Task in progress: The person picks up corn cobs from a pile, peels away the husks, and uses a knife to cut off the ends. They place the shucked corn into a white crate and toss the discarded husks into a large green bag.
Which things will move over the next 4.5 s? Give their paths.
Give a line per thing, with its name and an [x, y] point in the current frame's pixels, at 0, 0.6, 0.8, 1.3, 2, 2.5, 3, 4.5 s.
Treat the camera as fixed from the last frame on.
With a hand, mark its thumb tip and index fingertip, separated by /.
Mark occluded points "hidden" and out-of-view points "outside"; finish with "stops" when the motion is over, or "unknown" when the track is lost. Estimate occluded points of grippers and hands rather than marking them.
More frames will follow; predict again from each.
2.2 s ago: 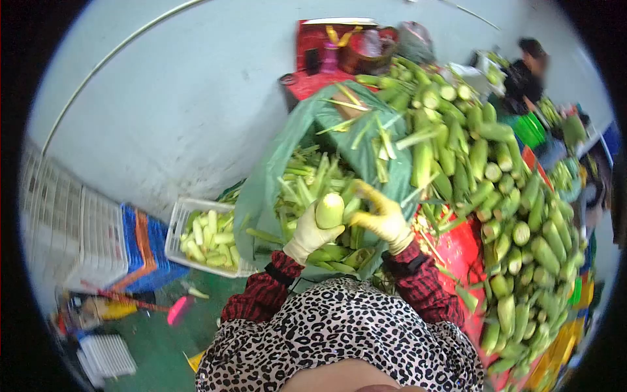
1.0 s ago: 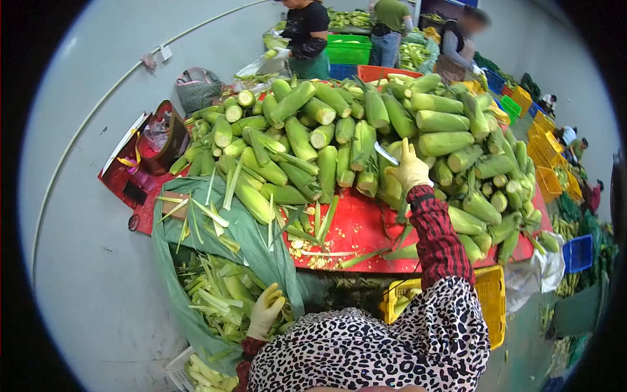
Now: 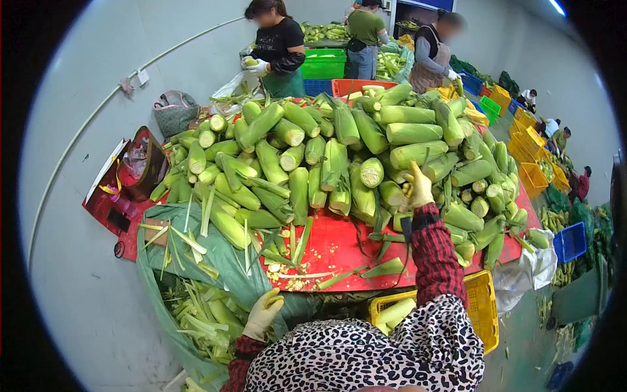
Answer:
small knife: hidden hidden hidden hidden [240, 331] [220, 328] [202, 356] [206, 332]
green corn cob: [418, 154] [413, 160] [386, 181] [259, 285] [227, 316] [205, 332] [209, 348] [211, 353]
left hand: [281, 302]/[277, 290] [281, 302]/[277, 290] [281, 281]/[276, 264] [243, 282]/[269, 272] [203, 313]/[221, 300] [187, 336]/[198, 322] [186, 346]/[195, 332] [202, 358]/[197, 343]
right hand: [413, 162]/[408, 172] [413, 161]/[409, 170] [381, 201]/[382, 191] [386, 214]/[379, 213] [246, 317]/[211, 303] [228, 332]/[208, 316] [203, 364]/[186, 345] [213, 349]/[213, 346]

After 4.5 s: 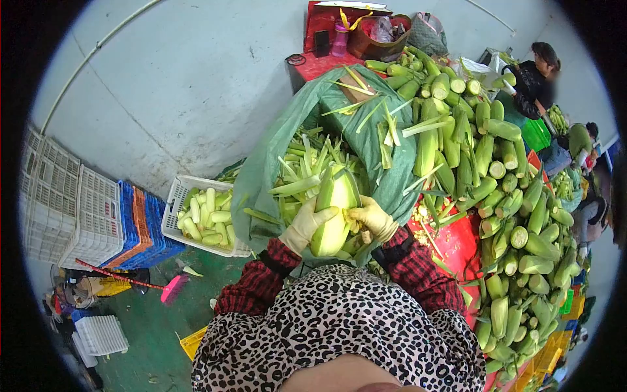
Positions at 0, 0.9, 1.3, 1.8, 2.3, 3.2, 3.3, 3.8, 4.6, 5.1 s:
small knife: [359, 196] [365, 198] [384, 175] [379, 217] [455, 328] [493, 315] [497, 313] [515, 305] [475, 279] [441, 272]
green corn cob: [333, 213] [326, 210] [319, 213] [371, 212] [443, 331] hidden hidden hidden hidden hidden
green corn cob: [542, 247] [542, 247] [542, 247] [542, 247] [542, 247] [543, 264] [540, 267] [531, 292] [462, 256] [432, 217]
left hand: [336, 211]/[339, 194] [338, 210]/[330, 191] [329, 216]/[324, 189] [374, 230]/[373, 198] [402, 256]/[415, 231] [406, 250]/[409, 234] [410, 251]/[414, 234] [437, 270]/[446, 260] [474, 243]/[479, 243] [461, 229]/[471, 237]
right hand: [346, 213]/[344, 210] [353, 215]/[347, 214] [376, 186]/[377, 184] [365, 226]/[380, 190] [451, 326]/[463, 329] [531, 258]/[528, 268] [535, 269]/[527, 267] [521, 297]/[512, 291] [470, 279]/[462, 272] [423, 278]/[418, 265]

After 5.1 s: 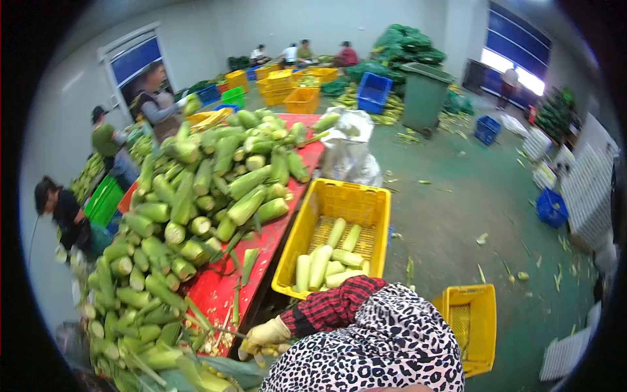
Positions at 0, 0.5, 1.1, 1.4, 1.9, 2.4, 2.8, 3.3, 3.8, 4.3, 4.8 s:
small knife: [235, 334] outside outside outside outside outside outside outside hidden hidden hidden
green corn cob: [201, 376] outside outside outside outside outside outside outside outside outside outside
left hand: [190, 350]/[191, 325] outside outside outside outside outside outside outside outside outside outside
right hand: [250, 351]/[244, 356] [227, 387]/[193, 390] outside outside outside outside outside outside outside outside outside

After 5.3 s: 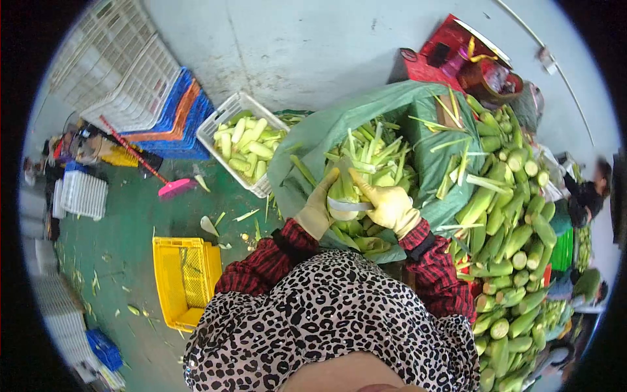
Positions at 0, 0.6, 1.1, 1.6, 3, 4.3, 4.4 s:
small knife: [355, 206] [375, 204] [375, 209] [409, 182] [402, 196] [434, 206] [447, 205]
green corn cob: [344, 196] [359, 194] [364, 211] [370, 208] [378, 199] [368, 200] [368, 198]
left hand: [335, 170]/[353, 168] [355, 171]/[367, 168] [364, 182]/[379, 189] [368, 182]/[386, 193] [383, 204]/[386, 178] [377, 197]/[379, 183] [372, 194]/[375, 183]
right hand: [368, 207]/[355, 170] [367, 206]/[371, 185] [368, 212]/[372, 190] [406, 182]/[412, 180] [389, 192]/[386, 192] [417, 214]/[412, 209] [428, 213]/[422, 208]

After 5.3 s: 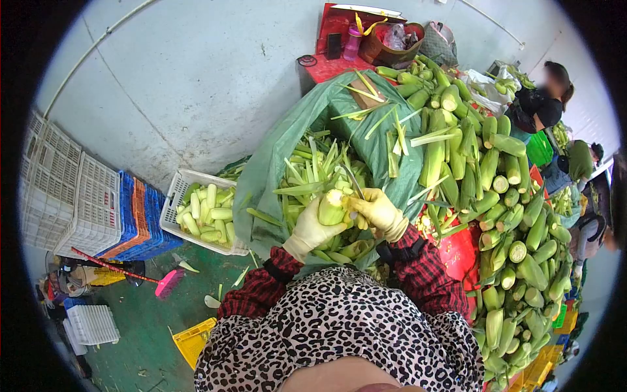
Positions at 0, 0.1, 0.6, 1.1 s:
small knife: [356, 186] [361, 184] [426, 194] [347, 194]
green corn cob: [332, 208] [331, 206] [290, 200] [325, 216]
left hand: [347, 225]/[335, 195] [345, 225]/[333, 195] [270, 184]/[289, 176] [311, 198]/[326, 192]
right hand: [348, 201]/[348, 208] [352, 197]/[349, 205] [421, 189]/[409, 187] [336, 204]/[334, 204]

